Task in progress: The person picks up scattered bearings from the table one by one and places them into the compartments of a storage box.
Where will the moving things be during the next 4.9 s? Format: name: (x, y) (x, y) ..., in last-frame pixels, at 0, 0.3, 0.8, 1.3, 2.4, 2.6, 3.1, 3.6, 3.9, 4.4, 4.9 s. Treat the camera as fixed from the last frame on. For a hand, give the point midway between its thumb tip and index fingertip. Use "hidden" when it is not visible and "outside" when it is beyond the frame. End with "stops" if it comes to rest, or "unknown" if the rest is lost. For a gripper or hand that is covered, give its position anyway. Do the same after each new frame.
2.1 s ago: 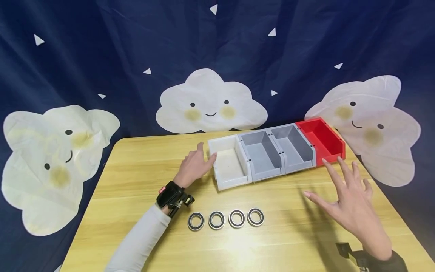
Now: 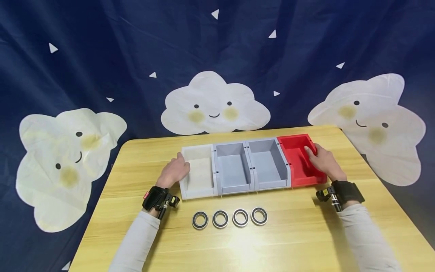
white, gray and red four-compartment storage box: (251, 165) (246, 168) (237, 172) (230, 174) stops
steel bearing with black seal: (259, 216) (259, 216) (259, 216) (259, 216) (259, 216) (259, 216) (258, 215) (258, 215) (259, 214) (272, 194) (282, 167)
left hand: (182, 158) (177, 157) (168, 159) (162, 163) (162, 174) (163, 173) stops
right hand: (310, 147) (306, 152) (300, 157) (294, 158) (290, 164) (264, 196) (251, 213) (251, 216) (254, 214) (264, 195) (275, 167)

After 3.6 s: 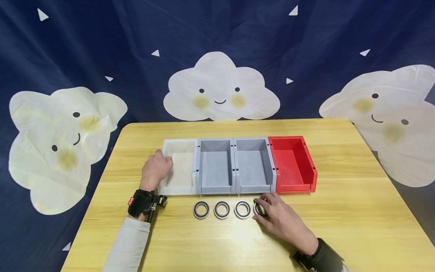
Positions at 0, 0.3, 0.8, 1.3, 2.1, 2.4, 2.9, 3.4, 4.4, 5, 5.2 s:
steel bearing with black seal: (261, 209) (263, 208) (279, 190) (293, 163) (290, 150) (285, 153) (283, 157) (282, 158) hidden (283, 159) (283, 159)
right hand: (255, 210) (258, 209) (271, 191) (286, 164) (283, 151) (280, 153) (281, 159) (281, 162) (259, 158) (233, 204) (233, 210)

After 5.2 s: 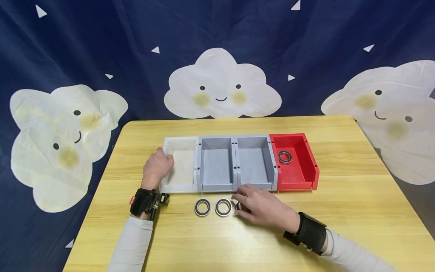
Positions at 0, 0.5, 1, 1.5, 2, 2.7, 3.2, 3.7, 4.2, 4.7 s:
steel bearing with black seal: (243, 207) (242, 207) (242, 207) (245, 203) (255, 180) (258, 146) (250, 147) (247, 154) (246, 157) (245, 157)
right hand: (234, 208) (238, 212) (241, 210) (245, 202) (249, 184) (252, 150) (244, 152) (243, 157) (244, 161) (243, 158)

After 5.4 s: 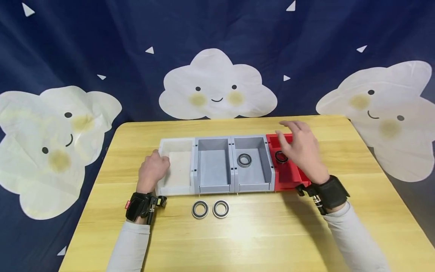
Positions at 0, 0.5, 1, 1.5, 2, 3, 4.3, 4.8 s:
left hand: (160, 157) (160, 157) (161, 158) (160, 154) (169, 149) (227, 210) (227, 215) (226, 204)
right hand: (280, 128) (303, 142) (302, 153) stops

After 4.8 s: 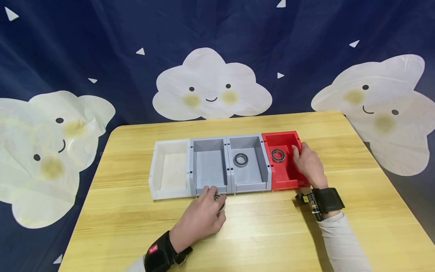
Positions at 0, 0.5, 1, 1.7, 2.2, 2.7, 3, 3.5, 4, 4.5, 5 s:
steel bearing with black seal: (218, 202) (214, 171) (212, 156) (211, 155) (210, 158) (212, 161) stops
left hand: (223, 206) (220, 173) (217, 155) (217, 155) (215, 159) (216, 166) (216, 165) (213, 162) (199, 174) (196, 201) (203, 210)

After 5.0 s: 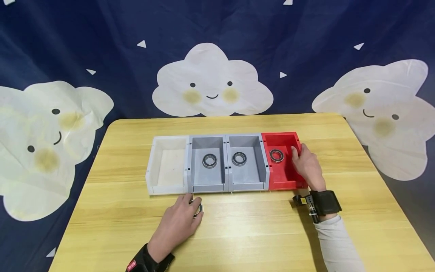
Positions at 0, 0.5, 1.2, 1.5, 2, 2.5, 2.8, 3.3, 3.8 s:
steel bearing with black seal: (194, 208) (195, 207) (196, 208) (195, 206) (183, 179) (175, 154) (172, 148) (173, 153) (173, 160)
left hand: (200, 209) (200, 209) (201, 209) (200, 206) (189, 178) (181, 153) (176, 146) (177, 153) (178, 162)

